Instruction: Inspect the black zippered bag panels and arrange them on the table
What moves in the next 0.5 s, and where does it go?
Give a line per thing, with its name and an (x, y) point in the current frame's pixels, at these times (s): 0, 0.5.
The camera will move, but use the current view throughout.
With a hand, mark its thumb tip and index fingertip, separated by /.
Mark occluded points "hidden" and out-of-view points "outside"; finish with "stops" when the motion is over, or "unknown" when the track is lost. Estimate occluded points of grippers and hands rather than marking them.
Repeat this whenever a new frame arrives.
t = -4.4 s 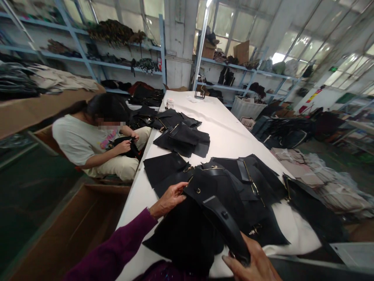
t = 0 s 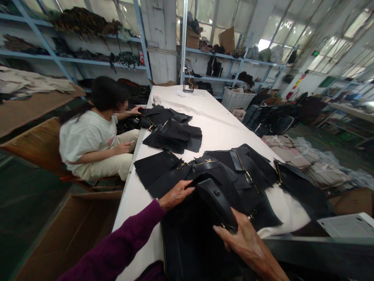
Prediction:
black handheld electric trimmer: (217, 203) (228, 198)
right hand: (217, 224)/(221, 224) (224, 217)/(230, 222)

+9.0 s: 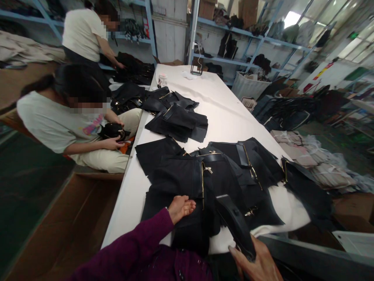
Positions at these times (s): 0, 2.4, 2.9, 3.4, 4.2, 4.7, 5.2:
black handheld electric trimmer: (236, 225) hidden hidden (200, 197) (204, 195) (220, 192) (257, 218)
black zippered bag panel: (155, 155) (155, 155) (144, 153) (134, 188) stops
black zippered bag panel: hidden (170, 196) (166, 195) (170, 210) (178, 218) (178, 220) (195, 191)

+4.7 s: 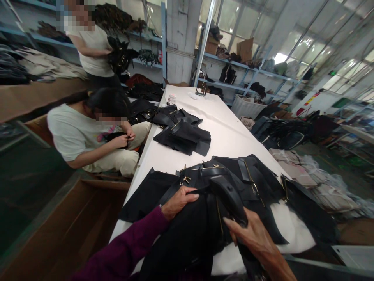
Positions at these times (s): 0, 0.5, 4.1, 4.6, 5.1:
black handheld electric trimmer: (229, 199) (262, 226) hidden hidden outside
black zippered bag panel: (186, 230) (201, 202) (209, 205) (199, 193) (197, 209)
left hand: (200, 195)/(202, 194) (193, 172)/(192, 178) (205, 175)/(206, 182) (200, 203)/(205, 203) (186, 232)/(183, 238)
right hand: (227, 219)/(232, 224) (254, 247)/(259, 257) unknown

